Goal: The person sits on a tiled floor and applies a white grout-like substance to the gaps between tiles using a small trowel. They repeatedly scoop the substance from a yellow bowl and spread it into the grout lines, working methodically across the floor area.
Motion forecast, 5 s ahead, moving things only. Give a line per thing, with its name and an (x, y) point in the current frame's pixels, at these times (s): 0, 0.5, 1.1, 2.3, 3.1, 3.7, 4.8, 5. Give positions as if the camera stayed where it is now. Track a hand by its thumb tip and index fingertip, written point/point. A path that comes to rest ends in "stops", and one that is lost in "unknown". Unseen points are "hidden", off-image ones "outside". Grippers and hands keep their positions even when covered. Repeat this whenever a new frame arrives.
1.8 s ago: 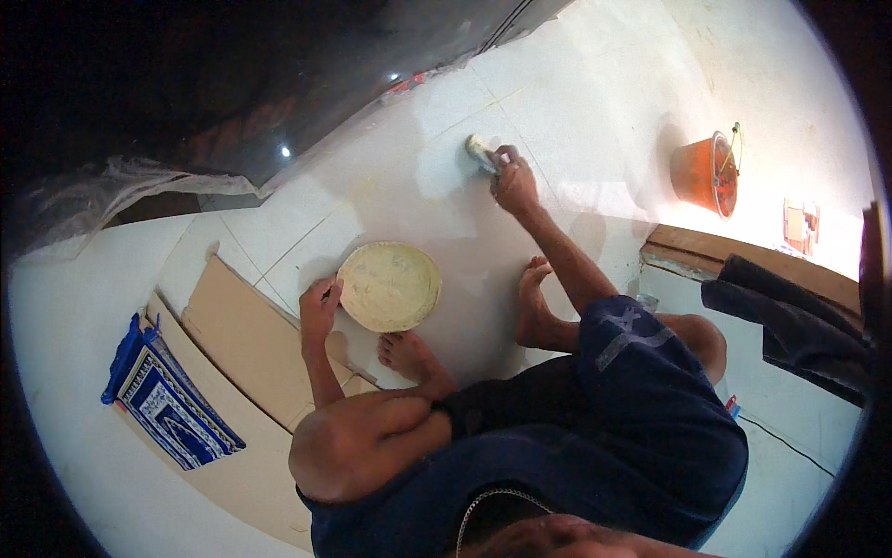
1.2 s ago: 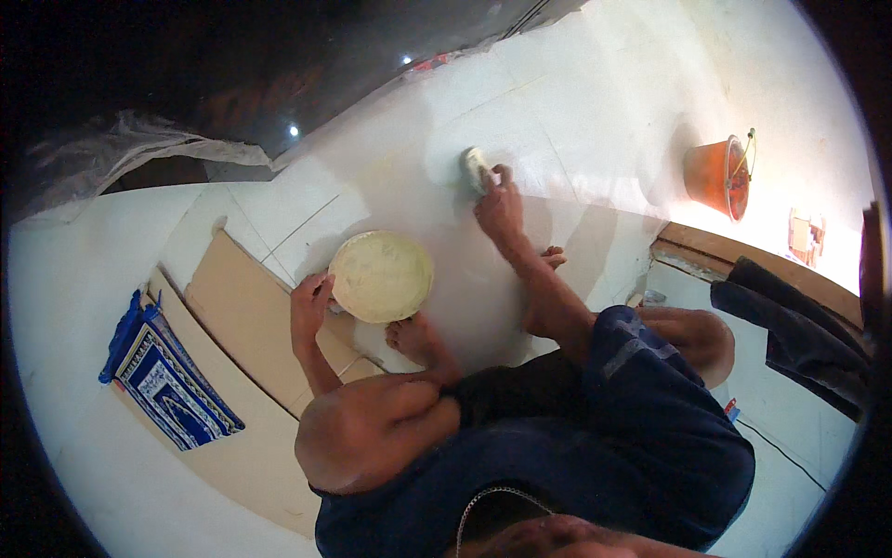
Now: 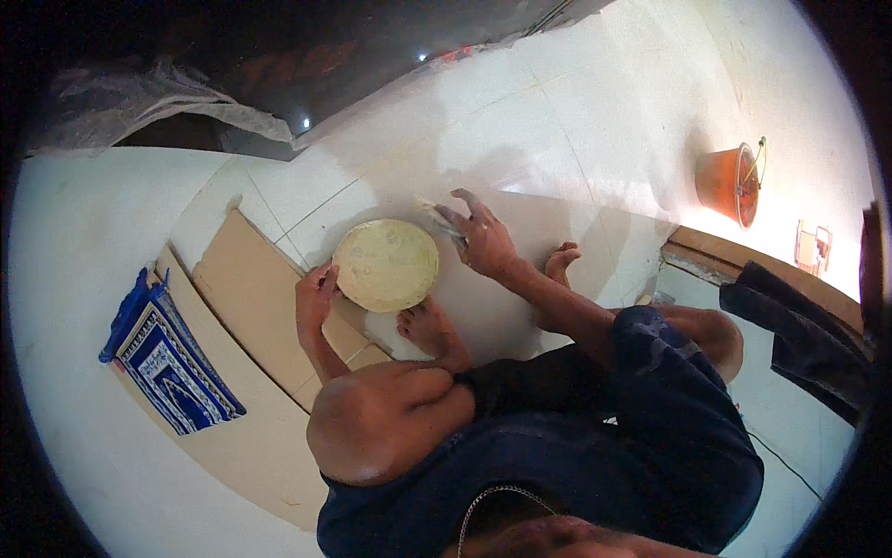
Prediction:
yellow bowl of grout: (386, 265) (356, 268) (347, 271) (344, 269) (330, 291) stops
small grout trowel: (440, 220) (479, 170) (387, 192) (409, 177) (396, 268) (376, 217) (429, 181) (409, 188)
left hand: (336, 268)/(335, 263) (310, 278)/(307, 274) (300, 284)/(299, 276) (300, 291)/(298, 284) (289, 306)/(285, 297) (283, 314)/(279, 307) (284, 305)/(280, 299) (283, 307)/(279, 299)
right hand: (458, 240)/(438, 210) (497, 196)/(485, 167) (403, 224)/(395, 189) (428, 200)/(425, 179) (422, 271)/(398, 252) (405, 234)/(387, 212) (443, 206)/(434, 171) (427, 218)/(419, 182)

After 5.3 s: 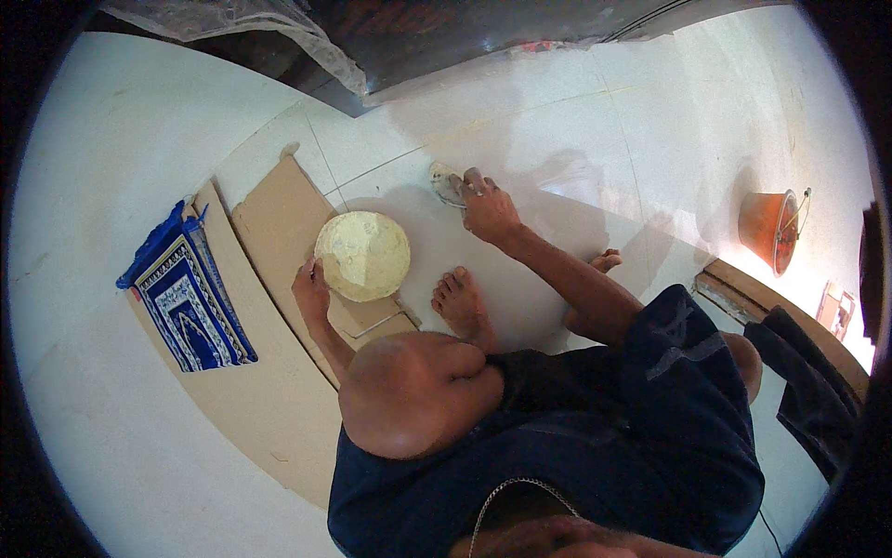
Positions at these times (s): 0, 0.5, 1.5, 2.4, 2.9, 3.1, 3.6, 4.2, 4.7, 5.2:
yellow bowl of grout: (362, 255) (364, 255) (362, 251) (360, 255) (366, 244) (368, 240) (348, 268) (367, 277) (374, 271) (374, 269)
small grout trowel: (447, 184) (431, 251) (421, 244) (444, 172) (452, 143) (418, 170) (426, 176) (359, 262) (378, 281) (433, 143)
left hand: (317, 262)/(314, 256) (317, 260)/(313, 252) (318, 256)/(318, 251) (316, 262)/(312, 255) (326, 269)/(326, 260) (334, 272)/(332, 262) (321, 304)/(318, 296) (322, 284)/(319, 277) (330, 274)/(328, 266) (326, 273)/(323, 264)
right hand: (466, 213)/(460, 183) (458, 258)/(438, 243) (449, 259)/(431, 238) (465, 197)/(464, 162) (460, 174)/(460, 143) (437, 191)/(427, 163) (455, 180)/(437, 172) (385, 261)/(363, 245) (403, 280)/(389, 270) (448, 155)/(439, 133)

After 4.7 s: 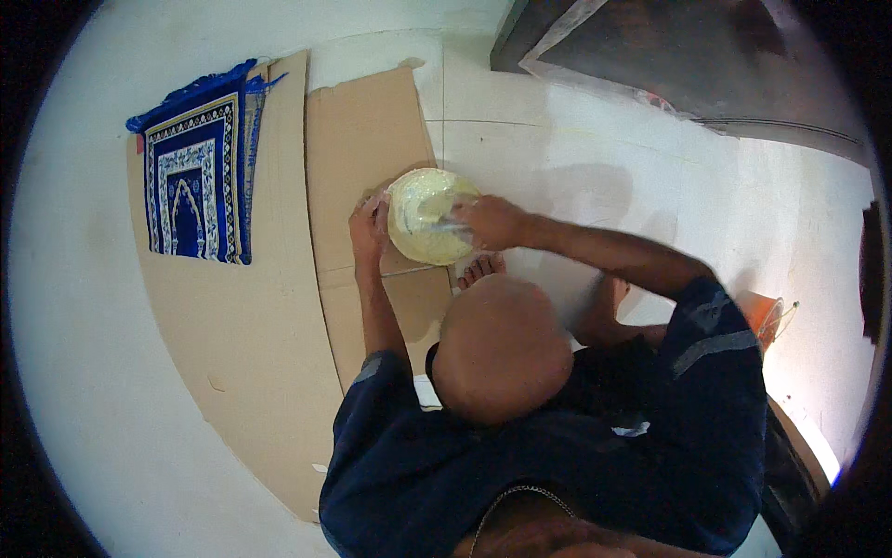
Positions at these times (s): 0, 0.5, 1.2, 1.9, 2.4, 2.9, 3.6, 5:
yellow bowl of grout: (431, 216) (432, 214) (425, 220) (435, 219) (443, 211) stops
small grout trowel: (438, 226) (555, 126) (525, 151) (472, 181) (454, 229) (504, 139) (527, 151) (524, 118)
left hand: (385, 200)/(383, 192) (382, 197)/(381, 187) (377, 202)/(377, 196) (387, 196)/(385, 187) (410, 174)/(413, 168) (404, 179)/(403, 176) (404, 180)/(405, 174) (422, 164)/(421, 158)
right hand: (465, 234)/(452, 220) (564, 141)/(562, 120) (548, 165)/(538, 149) (500, 197)/(487, 176) (472, 246)/(459, 228) (526, 152)/(514, 130) (549, 167)/(539, 145) (528, 131)/(523, 110)

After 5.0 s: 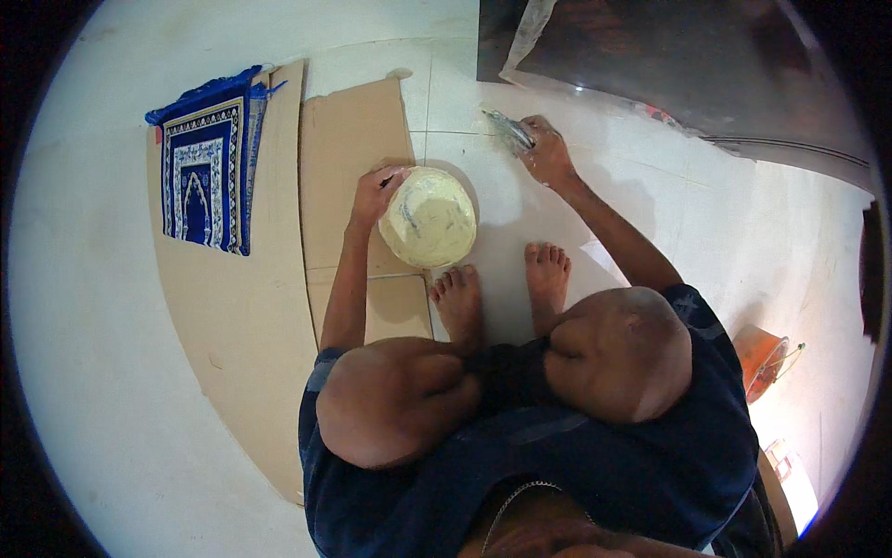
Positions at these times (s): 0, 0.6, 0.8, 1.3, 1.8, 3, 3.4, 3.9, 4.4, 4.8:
yellow bowl of grout: (426, 216) (429, 215) (429, 215) (429, 215) (428, 215) (429, 215) (429, 215) (431, 216) (415, 227) (412, 241)
small grout trowel: (509, 131) (520, 151) (535, 151) (535, 152) (522, 147) (533, 148) (588, 139) (537, 145) (449, 139) (463, 145)
left hand: (405, 174)/(407, 168) (398, 177)/(401, 173) (399, 177)/(401, 173) (397, 176)/(400, 175) (397, 176)/(401, 174) (397, 177)/(399, 176) (393, 179)/(397, 176) (395, 178)/(395, 179) (365, 211)/(369, 212) (365, 227)/(366, 234)
right hand: (512, 145)/(509, 123) (543, 166)/(532, 145) (553, 168)/(545, 147) (559, 171)/(551, 152) (542, 169)/(536, 150) (561, 151)/(540, 137) (598, 157)/(593, 136) (540, 171)/(547, 148) (468, 162)/(464, 138) (480, 153)/(472, 128)

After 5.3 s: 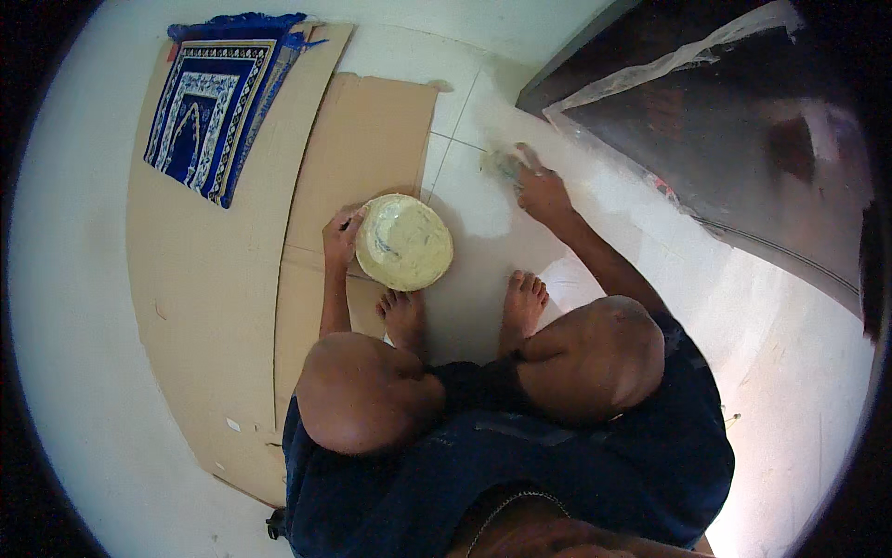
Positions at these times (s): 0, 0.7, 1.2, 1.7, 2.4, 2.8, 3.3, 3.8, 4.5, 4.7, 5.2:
small grout trowel: (503, 167) (551, 177) (496, 141) (495, 157) (515, 157) (506, 162) (506, 160) (488, 152) (509, 166) (512, 148) (509, 156)
right hand: (524, 185)/(517, 157) (542, 199)/(557, 179) (499, 158)/(510, 137) (516, 181)/(513, 158) (538, 178)/(537, 161) (528, 183)/(525, 164) (529, 183)/(525, 163) (509, 171)/(509, 154) (508, 184)/(519, 162) (513, 164)/(525, 146) (501, 176)/(518, 159)

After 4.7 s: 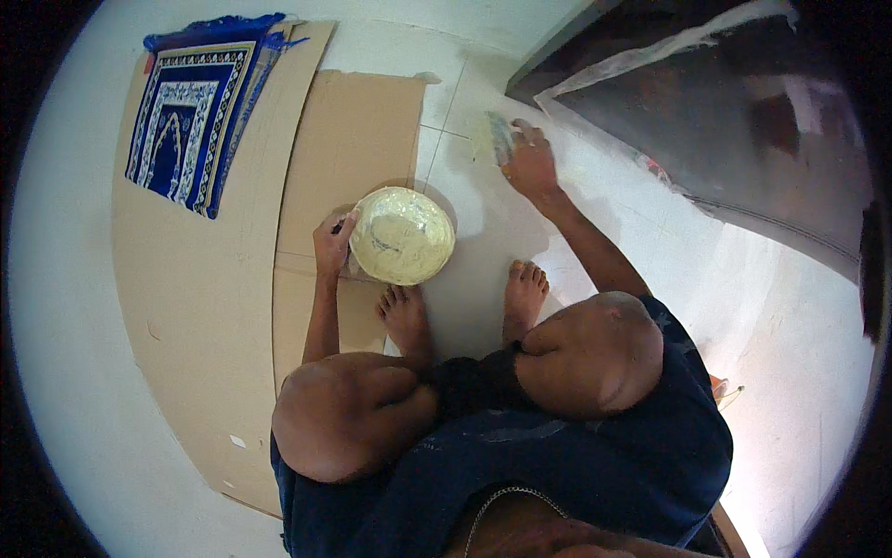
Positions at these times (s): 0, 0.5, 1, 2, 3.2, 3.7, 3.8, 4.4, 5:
small grout trowel: (499, 138) (497, 147) (483, 129) (480, 135) (477, 140) (481, 136) (500, 131) (484, 139) (479, 118)
right hand: (502, 154)/(513, 135) (490, 167)/(506, 148) (474, 146)/(489, 126) (502, 139)/(497, 124) (503, 145)/(500, 129) (500, 146)/(499, 126) (514, 144)/(517, 123) (485, 160)/(493, 137) (486, 136)/(490, 115)

